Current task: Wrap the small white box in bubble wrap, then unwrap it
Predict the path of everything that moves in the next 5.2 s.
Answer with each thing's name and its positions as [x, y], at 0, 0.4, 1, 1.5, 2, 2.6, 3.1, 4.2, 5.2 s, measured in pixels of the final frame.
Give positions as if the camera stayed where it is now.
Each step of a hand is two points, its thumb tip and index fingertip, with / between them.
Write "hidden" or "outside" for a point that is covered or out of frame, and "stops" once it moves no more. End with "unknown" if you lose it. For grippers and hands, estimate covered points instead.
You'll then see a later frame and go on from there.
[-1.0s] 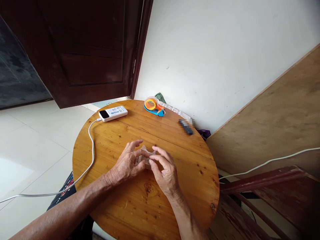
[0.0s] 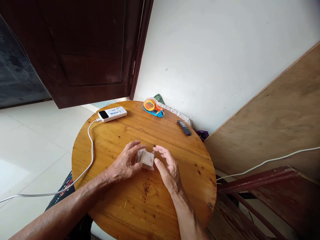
pink bubble wrap sheet: [146, 159] [145, 157] [146, 159] [146, 160] [148, 164] [152, 164] [145, 174] [151, 152] [148, 151]
small white box: [147, 159] [146, 158] [147, 160] [147, 161] [149, 166] hidden hidden [144, 164] [146, 160]
left hand: [139, 164]/[146, 147] [141, 164]/[145, 143] [143, 166]/[146, 144] [144, 165]/[146, 144] [144, 174]/[147, 145] [149, 172]/[151, 155] [143, 161]/[151, 147] [143, 155]/[140, 147] [133, 145]/[134, 144]
right hand: [157, 159]/[156, 148] [152, 164]/[148, 155] [157, 157]/[154, 160] [155, 158]/[152, 160] [166, 154]/[162, 158] [168, 134]/[165, 136] [145, 153]/[153, 158] [161, 143]/[161, 149] [165, 142]/[167, 135]

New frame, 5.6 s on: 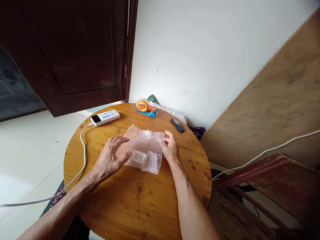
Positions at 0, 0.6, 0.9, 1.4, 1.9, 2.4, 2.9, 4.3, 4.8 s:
pink bubble wrap sheet: [143, 149] [139, 156] [138, 152] [142, 152] [141, 164] [137, 162] [136, 159] stops
small white box: [138, 159] [138, 159] [138, 159] [138, 159] [138, 159] [151, 158] [182, 162] [181, 160] [181, 160]
left hand: [131, 151]/[132, 141] [124, 206]/[134, 204] [125, 182]/[128, 184] [129, 169]/[136, 146] [131, 192]/[135, 152] [134, 196]/[136, 155] [135, 200]/[139, 166] unknown
right hand: [162, 140]/[164, 131] [161, 141]/[164, 133] [161, 142]/[165, 134] [160, 141]/[164, 133] [163, 142]/[165, 134] [149, 161]/[150, 151] [175, 167]/[178, 155] [147, 159]/[150, 150] [155, 161]/[153, 151]

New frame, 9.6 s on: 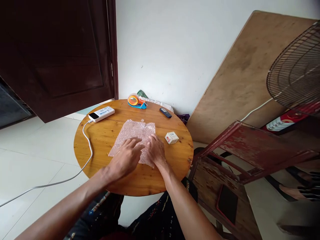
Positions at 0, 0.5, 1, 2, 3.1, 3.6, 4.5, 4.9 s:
pink bubble wrap sheet: [135, 140] [134, 143] [132, 143] [140, 146] [140, 146] [140, 147] [143, 135] [142, 135]
small white box: [171, 138] [170, 137] [132, 141] [143, 137] [139, 139] stops
left hand: [138, 150]/[146, 148] [152, 161]/[149, 146] [155, 157]/[153, 143] [137, 158]/[134, 139] [124, 157]/[129, 160] [126, 163]/[128, 164] [132, 132]/[134, 133] [135, 136]/[135, 135]
right hand: [150, 142]/[147, 138] [167, 139]/[170, 130] [133, 142]/[131, 133] [142, 141]/[141, 133] [142, 142]/[140, 134] [142, 143]/[140, 133] [145, 137]/[145, 132] [145, 134]/[147, 137]

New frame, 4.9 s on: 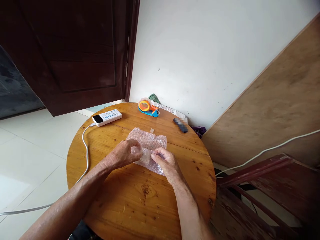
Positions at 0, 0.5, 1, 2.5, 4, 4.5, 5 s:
pink bubble wrap sheet: [148, 151] [149, 158] [147, 159] [144, 156] [151, 157] stops
small white box: [145, 157] [145, 157] [145, 157] [140, 163] [146, 165] [146, 168] [144, 167]
left hand: [139, 153]/[139, 151] [138, 157]/[139, 158] [139, 158]/[139, 159] [126, 153]/[120, 144] [136, 164]/[140, 168] [136, 167]/[142, 164] [137, 166]/[143, 163]
right hand: [152, 154]/[153, 156] [150, 162]/[153, 164] [150, 162]/[153, 165] [145, 166]/[138, 157] [143, 167]/[142, 156] [152, 163]/[146, 153] [162, 166]/[167, 156]

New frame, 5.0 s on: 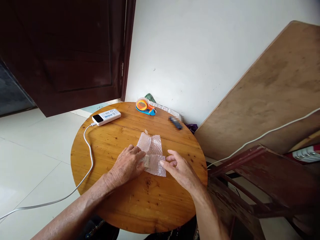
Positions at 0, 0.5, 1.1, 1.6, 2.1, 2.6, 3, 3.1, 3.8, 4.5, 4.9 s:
pink bubble wrap sheet: [152, 154] [150, 151] [145, 150] [146, 151] [146, 153] [147, 151] [146, 150] [146, 151] [145, 154] [141, 164] [139, 166]
left hand: [140, 161]/[145, 158] [142, 163]/[146, 161] [140, 164]/[145, 147] [140, 162]/[144, 149] [139, 163]/[148, 160] [138, 165]/[152, 157] [138, 164]/[150, 157] [138, 164]/[149, 158] [138, 160]/[141, 156] [136, 165]/[144, 156] [134, 166]/[142, 157]
right hand: [162, 160]/[165, 151] [155, 158]/[159, 147] [149, 164]/[146, 148] [161, 159]/[159, 145] [155, 150]/[154, 143] [148, 137]/[149, 138] [147, 137]/[147, 133] [148, 136]/[147, 137] [148, 143]/[145, 141] [143, 169]/[138, 168] [139, 173]/[132, 171]

